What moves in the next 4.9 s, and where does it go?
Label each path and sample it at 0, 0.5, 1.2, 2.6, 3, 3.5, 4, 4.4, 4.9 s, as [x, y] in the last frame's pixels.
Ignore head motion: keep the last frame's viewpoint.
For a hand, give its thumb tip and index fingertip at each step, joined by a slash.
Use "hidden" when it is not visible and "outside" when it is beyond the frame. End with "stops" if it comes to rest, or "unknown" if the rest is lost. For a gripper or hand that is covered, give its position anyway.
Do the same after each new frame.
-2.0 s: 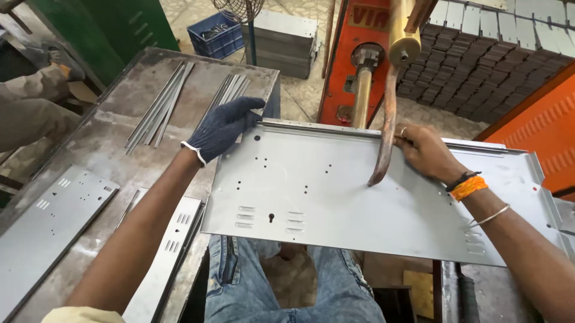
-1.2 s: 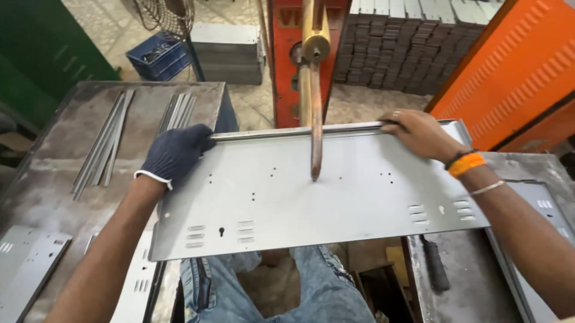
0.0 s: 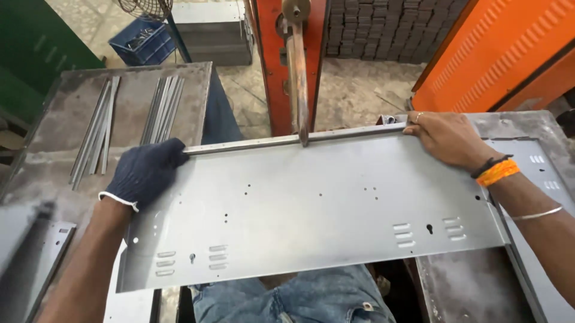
grey perforated sheet metal panel: [310, 206] [343, 200] [369, 206] [296, 200] [266, 198] [255, 218] [203, 216] [186, 224] [208, 246]
long metal spacer bar: [310, 137] [344, 137] [363, 139] [295, 134] [276, 136] [256, 155] [215, 149] [198, 160] [212, 181]
thin metal strip: [310, 141] [344, 140] [363, 143] [297, 138] [278, 141] [257, 158] [215, 154] [198, 162] [212, 184]
left hand: [179, 160]/[179, 157] [231, 149]/[226, 146] [251, 154]/[246, 149] [188, 151]/[175, 138] [291, 146]/[286, 128] [295, 154]/[276, 156] [250, 154]/[235, 153] [229, 160]/[215, 160] [245, 179]/[228, 182]
right hand: [408, 125]/[416, 129] [368, 142]/[381, 136] [383, 143]/[391, 140] [368, 130]/[372, 125] [335, 137]/[348, 140] [321, 152]/[326, 149] [331, 144]/[334, 137] [336, 148]/[320, 140] [350, 157]/[344, 152]

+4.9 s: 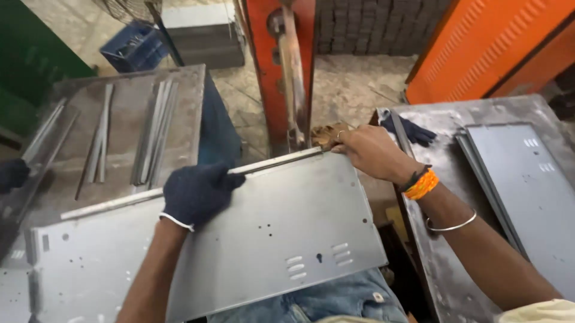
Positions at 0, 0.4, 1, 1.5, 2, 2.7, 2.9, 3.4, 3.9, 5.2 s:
grey perforated sheet metal panel: [211, 247] [286, 280] [296, 271] [192, 293] [124, 287] stops
grey perforated sheet metal panel: [530, 197] [530, 197] [530, 197] [530, 197] [530, 197] [530, 197] [530, 197] outside outside [300, 154]
long metal spacer bar: [211, 180] [289, 230] [320, 215] [382, 177] [289, 217] [534, 239] [524, 238] [554, 236] outside [425, 120]
thin metal strip: [211, 184] [285, 235] [276, 232] outside [78, 288] stops
left hand: [245, 177]/[228, 181] [316, 222]/[298, 223] [311, 238]/[300, 223] [143, 268]/[147, 254] [177, 235]/[184, 231] [431, 223]/[433, 221] [428, 221]/[430, 224] [440, 223]/[441, 228] [446, 205]/[443, 197] [318, 192]/[325, 173]
right hand: [350, 149]/[343, 143] [338, 232]/[332, 204] [370, 203]/[365, 199] [408, 195]/[414, 198] [317, 226]/[321, 224] [516, 220]/[522, 223] [508, 229]/[523, 228] [517, 225]/[532, 222] outside [399, 125]/[404, 117]

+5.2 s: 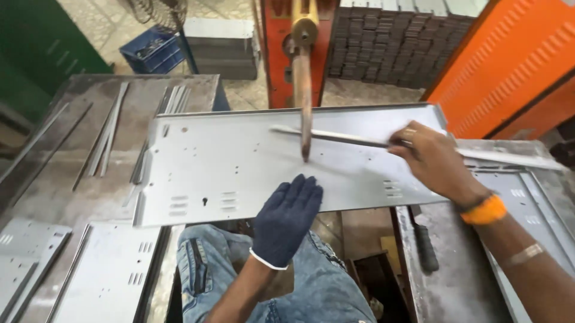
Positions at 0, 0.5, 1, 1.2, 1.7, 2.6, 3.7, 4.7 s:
grey perforated sheet metal panel: [292, 166] [295, 157] [299, 159] [313, 157] [304, 154] [308, 166] [303, 167] [309, 160]
long metal spacer bar: [413, 148] [304, 130] [316, 107] [322, 104] [323, 102] [329, 110] [311, 110] [307, 108]
thin metal strip: hidden hidden hidden hidden hidden [165, 136] [194, 162] [301, 113]
left hand: [306, 206]/[315, 187] [304, 206]/[309, 187] [296, 204]/[300, 187] [225, 201]/[207, 184] [144, 163]/[125, 157] [176, 182]/[174, 184] [68, 203]/[76, 187] [167, 113]/[176, 98]
right hand: [389, 150]/[394, 143] [300, 135]/[308, 125] [312, 109]/[330, 105] [321, 106]/[331, 104] [337, 108]/[339, 102] [342, 115]/[340, 103] [315, 109]/[315, 108] [319, 114]/[319, 109]

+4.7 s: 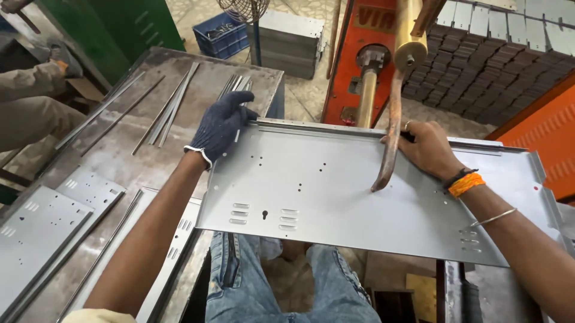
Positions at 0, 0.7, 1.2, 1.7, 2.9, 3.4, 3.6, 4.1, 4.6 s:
grey perforated sheet metal panel: [373, 190] [371, 197] [365, 211] [365, 248] [427, 262] [485, 265] [481, 268] [442, 256] [309, 225]
long metal spacer bar: [377, 132] [387, 135] [382, 149] [383, 178] [443, 193] [493, 196] [489, 197] [452, 187] [332, 165]
thin metal strip: [373, 137] [385, 141] [381, 153] [382, 181] [442, 197] [492, 200] [488, 201] [451, 191] [331, 168]
left hand: [241, 112]/[251, 98] [266, 127]/[262, 126] [260, 139]/[256, 136] [253, 164]/[247, 161] [318, 170]/[313, 167] [359, 150]/[360, 146] [349, 144]/[355, 146] [336, 169]/[323, 166] [319, 174]/[307, 159]
right hand: [389, 140]/[389, 135] [472, 148]/[472, 139] [489, 166]/[490, 173] [493, 194]/[501, 201] [477, 205]/[490, 206] [510, 204]/[540, 211] [511, 205]/[546, 218] [475, 201]/[494, 197] [408, 178]/[410, 184]

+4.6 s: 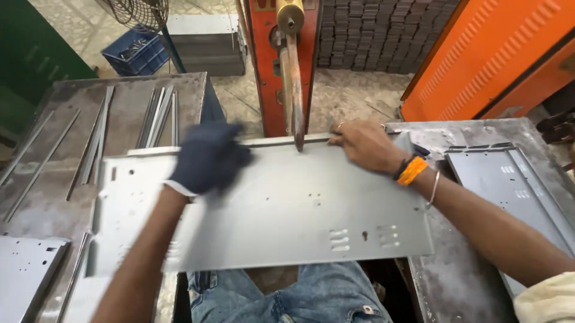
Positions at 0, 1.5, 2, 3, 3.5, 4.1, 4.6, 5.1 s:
grey perforated sheet metal panel: [261, 205] [193, 237] [256, 268] [246, 278] outside hidden hidden [119, 268]
grey perforated sheet metal panel: [508, 202] [508, 202] [508, 202] [508, 202] [508, 202] [508, 202] outside outside
long metal spacer bar: [265, 142] [198, 169] [255, 208] [404, 189] [321, 215] [495, 258] outside outside
thin metal strip: [265, 145] [198, 172] [250, 213] [200, 247] outside hidden hidden hidden
left hand: [253, 154]/[238, 143] [237, 169]/[223, 170] [280, 211]/[272, 211] [204, 245]/[204, 239] [95, 288]/[91, 274] [420, 241]/[418, 232] [427, 237]/[429, 238] [413, 202]/[405, 193]
right hand: [338, 134]/[343, 139] [337, 150]/[321, 145] [335, 199]/[329, 180] [433, 199]/[446, 185] [340, 230]/[343, 220] [469, 248]/[476, 242] [565, 231]/[572, 233] outside

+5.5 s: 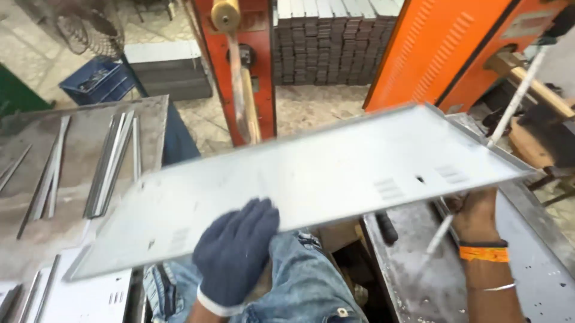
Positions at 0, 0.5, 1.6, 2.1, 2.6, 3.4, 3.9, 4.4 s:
grey perforated sheet metal panel: [296, 188] [233, 172] [218, 151] [214, 148] [230, 154] [248, 167] [253, 163] [257, 164]
long metal spacer bar: [485, 153] [345, 134] [271, 106] [270, 105] [271, 109] [247, 115] [252, 114] [254, 114]
thin metal strip: hidden hidden hidden [134, 152] [99, 168] [205, 136] [243, 118] [247, 118]
left hand: [260, 232]/[271, 213] [251, 208]/[254, 188] [141, 208]/[132, 210] [149, 203]/[141, 210] [84, 243]/[90, 239] [97, 167]/[93, 164] [116, 140]/[120, 129] [139, 139]/[133, 125]
right hand: [498, 169]/[463, 182] [329, 143]/[316, 136] [279, 110]/[280, 105] [280, 112]/[281, 107] [271, 113]/[273, 109] [258, 109]/[252, 111] [263, 114]/[262, 111] [257, 119]/[263, 115]

